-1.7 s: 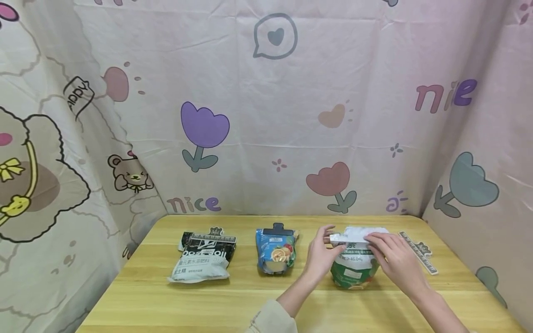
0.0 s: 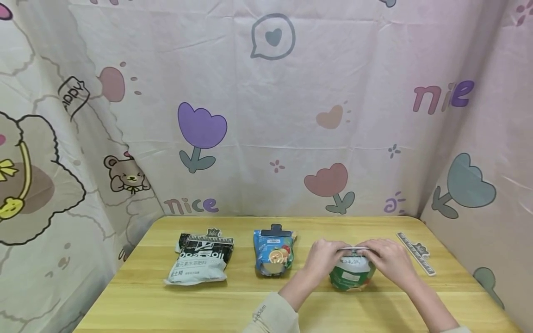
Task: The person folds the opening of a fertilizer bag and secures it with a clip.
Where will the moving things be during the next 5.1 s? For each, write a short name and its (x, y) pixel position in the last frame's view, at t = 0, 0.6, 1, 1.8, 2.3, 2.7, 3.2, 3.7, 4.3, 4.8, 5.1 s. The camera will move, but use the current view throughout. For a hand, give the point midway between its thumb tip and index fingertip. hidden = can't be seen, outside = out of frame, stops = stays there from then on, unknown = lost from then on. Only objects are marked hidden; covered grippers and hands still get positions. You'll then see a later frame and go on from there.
right hand: (356, 253) (358, 249) (364, 249) (371, 250) (364, 255) (365, 255) (365, 254) (359, 257) (361, 256) (369, 252) (370, 252)

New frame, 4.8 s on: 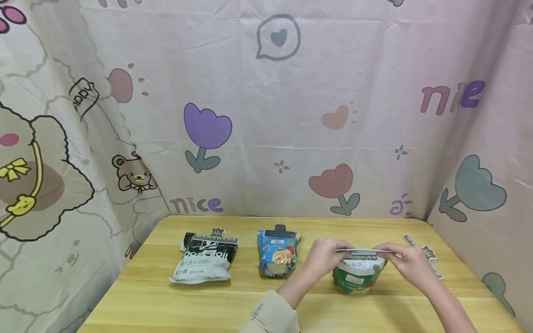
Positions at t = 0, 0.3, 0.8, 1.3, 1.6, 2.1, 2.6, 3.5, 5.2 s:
white piano-pattern clip: (426, 254) (426, 254) (426, 254) (426, 254) (426, 254) (426, 254) hidden hidden (405, 210)
right hand: (374, 255) (375, 255) (377, 254) (360, 253) (364, 253) (376, 252) (391, 234) unknown

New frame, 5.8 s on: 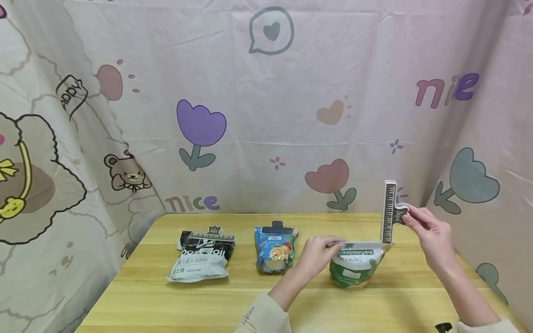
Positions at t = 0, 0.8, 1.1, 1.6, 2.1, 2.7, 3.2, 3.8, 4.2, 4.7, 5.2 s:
green and white fertilizer bag: (355, 265) (354, 264) (354, 264) (354, 264) (353, 264) (354, 265) (356, 264) (351, 254) (345, 247) (347, 251) (349, 251)
white piano-pattern clip: (391, 213) (363, 234) (357, 240) (356, 243) (355, 243) (361, 242) (361, 242) (353, 224) (341, 218) (342, 227) (343, 227)
left hand: (342, 245) (339, 243) (337, 243) (338, 244) (339, 247) (339, 251) (339, 266) (335, 259) (334, 252) stops
right hand: (400, 212) (370, 233) (361, 237) (360, 241) (356, 243) (378, 241) (371, 268) (362, 255) (355, 252) stops

